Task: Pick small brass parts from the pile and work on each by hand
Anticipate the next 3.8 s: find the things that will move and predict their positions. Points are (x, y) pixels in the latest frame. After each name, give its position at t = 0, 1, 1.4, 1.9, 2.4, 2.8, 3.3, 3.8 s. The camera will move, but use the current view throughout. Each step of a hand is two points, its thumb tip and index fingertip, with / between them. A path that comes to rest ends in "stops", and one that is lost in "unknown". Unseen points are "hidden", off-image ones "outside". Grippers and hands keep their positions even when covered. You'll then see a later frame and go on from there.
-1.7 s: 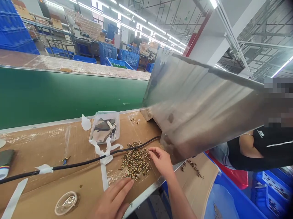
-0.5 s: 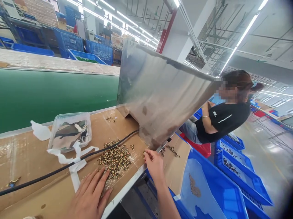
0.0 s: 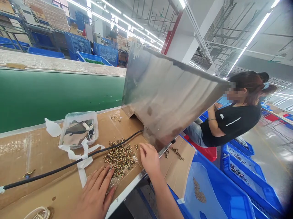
right hand: (142, 150)/(138, 145) (157, 157)/(154, 154) (145, 168)/(142, 164) (126, 159)/(123, 158) (129, 158)/(125, 156) (116, 151)/(111, 148) (125, 150)/(124, 151) (118, 156)/(118, 154)

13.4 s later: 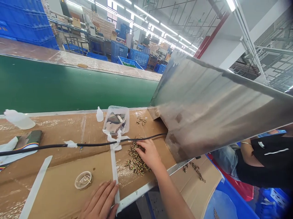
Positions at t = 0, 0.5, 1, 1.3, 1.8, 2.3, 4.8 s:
left hand: (118, 208)/(118, 188) (118, 207)/(118, 188) (118, 209)/(119, 188) (117, 209)/(119, 187) (115, 208)/(119, 189) outside unknown
right hand: (137, 149)/(136, 144) (135, 153)/(134, 150) (142, 152)/(140, 151) (142, 159)/(140, 154) (139, 161)/(136, 160) (101, 196)/(100, 195) unknown

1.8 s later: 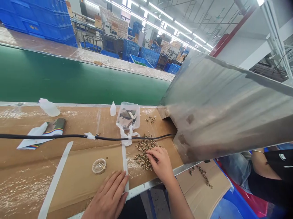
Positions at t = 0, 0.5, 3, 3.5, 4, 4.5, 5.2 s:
small dark metal part: hidden hidden hidden hidden (107, 206) (84, 194) (79, 189)
left hand: (126, 195)/(130, 178) (87, 214)/(99, 206) unknown
right hand: (149, 155)/(146, 154) (114, 181)/(113, 180) unknown

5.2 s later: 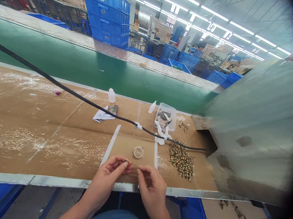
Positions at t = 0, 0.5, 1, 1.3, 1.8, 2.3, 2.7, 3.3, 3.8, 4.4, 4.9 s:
thin wooden stick: (140, 153) (141, 153) (141, 154) (140, 154) (137, 161) (136, 162) (133, 165) (144, 155) (141, 153) stops
small dark metal part: (128, 162) (128, 159) (131, 160) (131, 161) (130, 162) (131, 163) (130, 163) (131, 163) (132, 163) stops
left hand: (127, 163)/(128, 162) (128, 160)/(131, 159) (129, 162)/(131, 159) (129, 162)/(131, 160) (129, 163)/(130, 160) (130, 164)/(132, 162) (129, 165)/(131, 162) (129, 165)/(131, 162) (129, 165)/(131, 162) (134, 166)/(132, 163) (133, 168)/(131, 163)
right hand: (141, 172)/(139, 169) (144, 157)/(142, 155) (144, 157)/(143, 157) (148, 156)/(146, 157) (146, 162)/(144, 164) (144, 163)/(143, 164) (139, 169)/(136, 171) (149, 158)/(148, 158) (145, 158)/(143, 154) (176, 164)/(174, 162) (177, 162)/(175, 161)

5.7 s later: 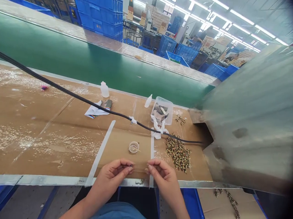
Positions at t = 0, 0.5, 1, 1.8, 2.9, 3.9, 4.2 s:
thin wooden stick: (136, 148) (136, 148) (136, 148) (138, 151) (128, 160) (137, 148) (134, 148)
small dark metal part: (133, 166) (134, 168) (134, 168) (126, 156) (123, 157) (125, 157) (126, 158)
small brass part: (148, 164) (138, 170) (138, 167) (139, 161) stops
left hand: (131, 168)/(133, 166) (131, 170)/(134, 168) (130, 170)/(133, 168) (122, 158)/(125, 156) (122, 160)/(123, 156) stops
right hand: (151, 166)/(149, 164) (140, 172)/(138, 168) (140, 170)/(136, 165) (141, 156)/(140, 151) (136, 167)/(132, 165) (142, 153)/(139, 151) (148, 158)/(145, 156)

